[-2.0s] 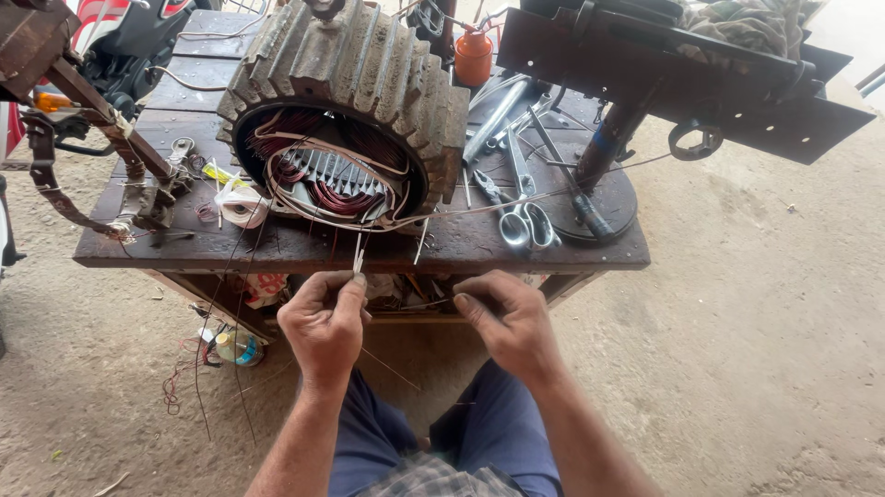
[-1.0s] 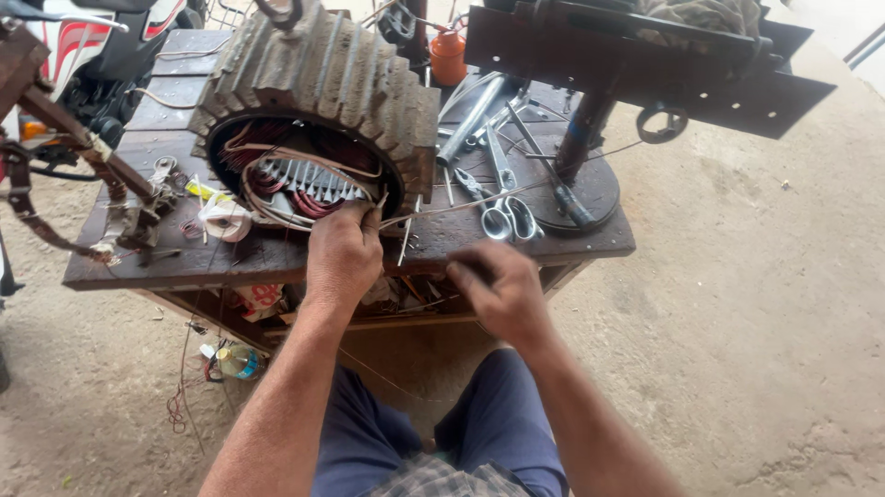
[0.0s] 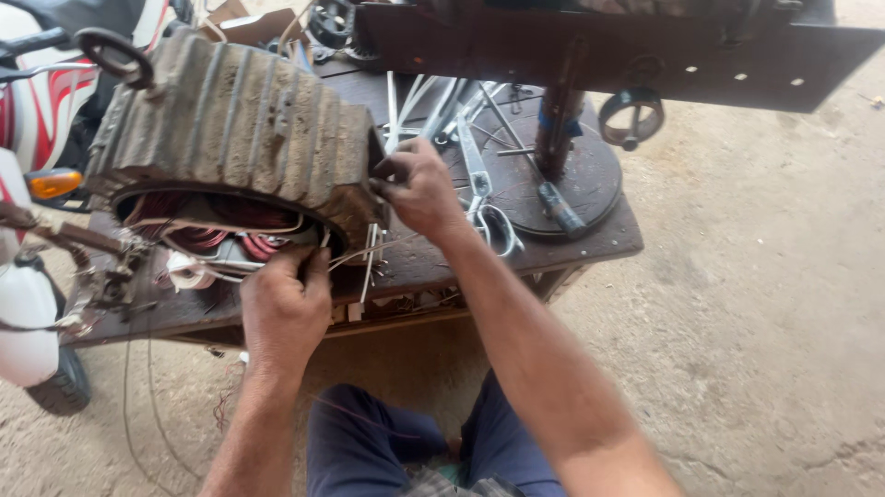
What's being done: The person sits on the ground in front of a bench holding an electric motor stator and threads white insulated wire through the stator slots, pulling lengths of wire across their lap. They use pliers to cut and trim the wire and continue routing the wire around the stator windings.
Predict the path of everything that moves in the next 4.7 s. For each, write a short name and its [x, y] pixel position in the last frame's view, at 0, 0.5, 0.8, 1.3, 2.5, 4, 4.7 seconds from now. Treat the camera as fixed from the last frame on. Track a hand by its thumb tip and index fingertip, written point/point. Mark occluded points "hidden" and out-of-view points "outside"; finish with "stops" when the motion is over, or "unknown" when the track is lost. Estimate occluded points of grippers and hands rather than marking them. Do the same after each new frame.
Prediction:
short white sleeve piece: [325, 240] [329, 251] [346, 244] [336, 234] hidden hidden hidden
left hand: [326, 250]/[321, 246] [318, 296]/[315, 280] [340, 278]/[337, 273] [333, 254]/[332, 247] [327, 260]/[316, 241] [322, 248]/[310, 229] [337, 350]/[332, 329]
right hand: [374, 181]/[377, 182] [428, 162]/[436, 169] [451, 149]/[459, 158] [479, 147]/[485, 153] [528, 197]/[533, 200] [532, 238]/[534, 233] [492, 300]/[493, 290]

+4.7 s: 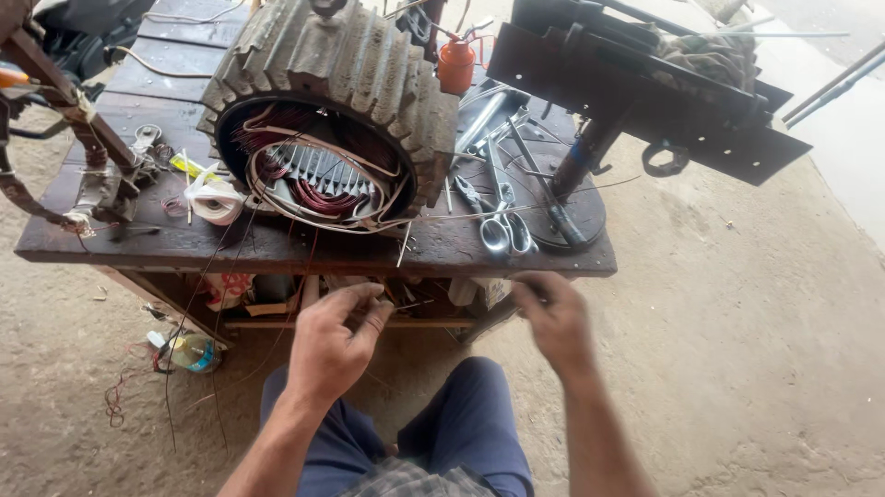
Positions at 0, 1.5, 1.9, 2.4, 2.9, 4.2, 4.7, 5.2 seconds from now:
large silver scissors: [505, 203] [496, 286] [505, 294] [502, 287] [506, 288] [486, 233] [467, 236] [467, 236]
white insulating sleeve piece: hidden [427, 300] [431, 302] [435, 314] [434, 322] [437, 322] [431, 346] [495, 381]
long white sleeve stock: hidden [455, 161] [459, 157] [456, 158] [460, 162] [475, 133] [475, 133] hidden
thin copper lead wire: [277, 345] [277, 345] [277, 345] [277, 345] [277, 345] [277, 345] [277, 345] [389, 363]
left hand: [389, 305]/[381, 286] [395, 367]/[398, 371] [393, 375]/[396, 375] [397, 394]/[400, 396] [392, 403]/[399, 406] [389, 390]/[391, 395] [384, 400]/[390, 401] [391, 353]/[402, 357]
right hand: [517, 287]/[515, 280] [507, 315]/[509, 309] [515, 324]/[517, 335] [513, 321]/[522, 335] [517, 318]/[526, 328] [484, 278]/[509, 273] [438, 339]/[417, 328] [491, 386]/[484, 374]

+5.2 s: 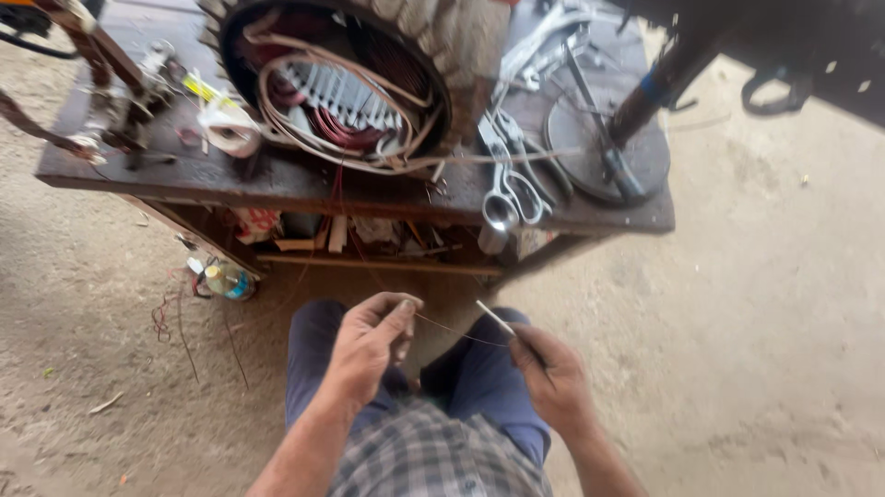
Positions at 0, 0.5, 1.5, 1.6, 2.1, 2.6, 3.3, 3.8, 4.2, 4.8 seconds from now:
white insulating sleeve piece: [519, 338] [600, 428] [610, 454] [611, 456] [609, 469] [607, 464] [614, 462] [610, 457] [611, 456] [597, 451]
thin copper lead wire: [408, 311] [446, 343] [408, 325] [410, 336] [416, 354] stops
left hand: [410, 302]/[421, 306] [472, 369]/[484, 384] [438, 341]/[448, 352] [442, 355]/[452, 366] [441, 369]/[453, 379] [439, 366]/[453, 378] [438, 365]/[450, 375] [438, 366]/[451, 376] [436, 363]/[448, 374] [443, 366]/[456, 375]
right hand: [514, 343]/[508, 330] [559, 411]/[552, 399] [574, 456]/[594, 430] [579, 464]/[590, 429] [565, 454]/[558, 424] [565, 448]/[558, 424] [568, 446]/[560, 421] [562, 443]/[554, 418] [565, 441]/[557, 417] [546, 437]/[540, 415]

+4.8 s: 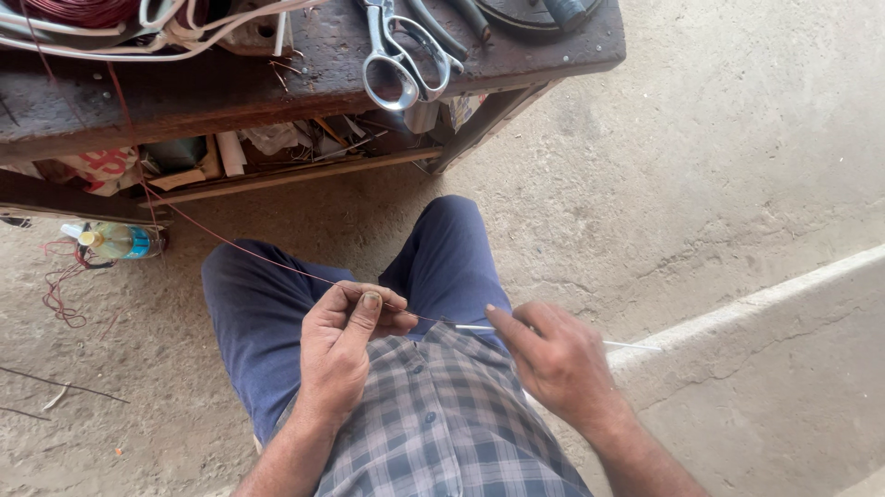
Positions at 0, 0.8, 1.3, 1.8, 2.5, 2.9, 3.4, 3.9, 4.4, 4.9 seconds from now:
white insulating sleeve piece: [556, 335] [568, 334] [577, 336] [563, 334] [490, 313] [460, 296] [365, 218] [301, 151] [197, 133] [234, 181]
thin copper lead wire: [335, 283] [330, 283] [328, 283] [332, 283] [312, 238] [267, 228] [299, 151] [249, 82] [357, 207] [346, 211]
left hand: [370, 294]/[389, 299] [364, 293]/[384, 300] [362, 292]/[380, 299] [368, 293]/[386, 300] [308, 224]/[326, 211] [170, 189]/[221, 188] [299, 155]/[327, 138] [209, 68]/[261, 71] [361, 229]/[391, 209] [298, 203]/[320, 211]
right hand: [502, 334]/[492, 313] [517, 329]/[506, 310] [522, 331]/[510, 307] [503, 330]/[491, 308] [428, 298]/[420, 278] [398, 277]/[393, 262] [354, 201]/[353, 190] [307, 145]/[317, 142] [173, 110]/[171, 128] [418, 270]/[415, 249]

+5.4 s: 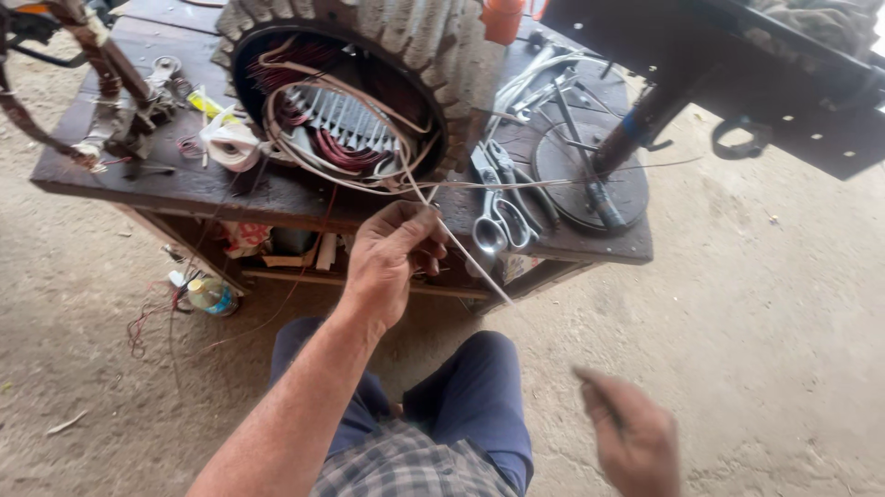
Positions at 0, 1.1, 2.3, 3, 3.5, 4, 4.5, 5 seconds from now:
large silver scissors: [494, 199] [494, 195] [521, 247] [523, 246] [507, 212] [497, 210] stops
white insulating sleeve piece: [449, 235] [356, 215] stops
second white insulating sleeve piece: hidden hidden [456, 222] [450, 218] [460, 282] [489, 345] [530, 406] [581, 456]
long white sleeve stock: hidden [551, 89] [597, 104] [585, 104] [529, 190] stops
thin copper lead wire: [517, 308] hidden [381, 338] stops
left hand: [428, 211]/[435, 217] [442, 205]/[421, 184] [419, 254]/[414, 252] [411, 249]/[404, 246] [421, 313]/[417, 310] unknown
right hand: [585, 391]/[578, 372] [495, 235]/[506, 218] [525, 280]/[523, 303] [521, 274]/[527, 296] [512, 249]/[522, 245] [421, 367]/[421, 349] [516, 400]/[514, 395] [565, 449]/[562, 442]

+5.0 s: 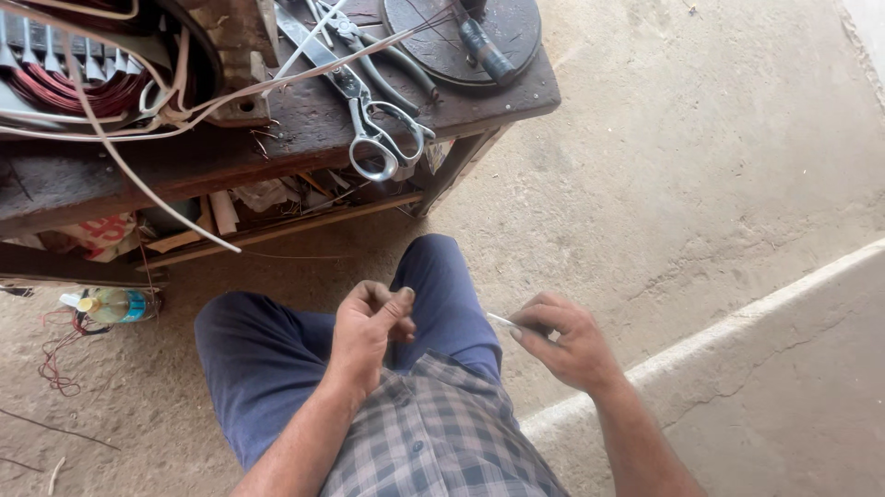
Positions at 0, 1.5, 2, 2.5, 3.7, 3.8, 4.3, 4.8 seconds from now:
white insulating sleeve piece: [126, 168] [174, 184] [172, 180] [93, 192] [85, 182] [80, 181] [117, 177] [85, 190]
second white insulating sleeve piece: [532, 331] [550, 319] [526, 325] [476, 308] [355, 244] [352, 244] [358, 247] [392, 263]
thin copper lead wire: [297, 257] [346, 301] [349, 300] [342, 285] [473, 259] [474, 260] hidden hidden
left hand: [408, 295]/[397, 303] [399, 316]/[413, 317] [404, 316]/[419, 317] [326, 278]/[336, 259] [268, 213]/[280, 209] [269, 212]/[281, 209] [294, 215]/[306, 211] [292, 216]/[303, 212]
right hand: [516, 331]/[511, 325] [510, 327]/[509, 320] [483, 332]/[482, 324] [438, 307]/[437, 295] [349, 249]/[344, 230] [348, 246]/[342, 230] [327, 242]/[328, 231] [413, 283]/[410, 269]

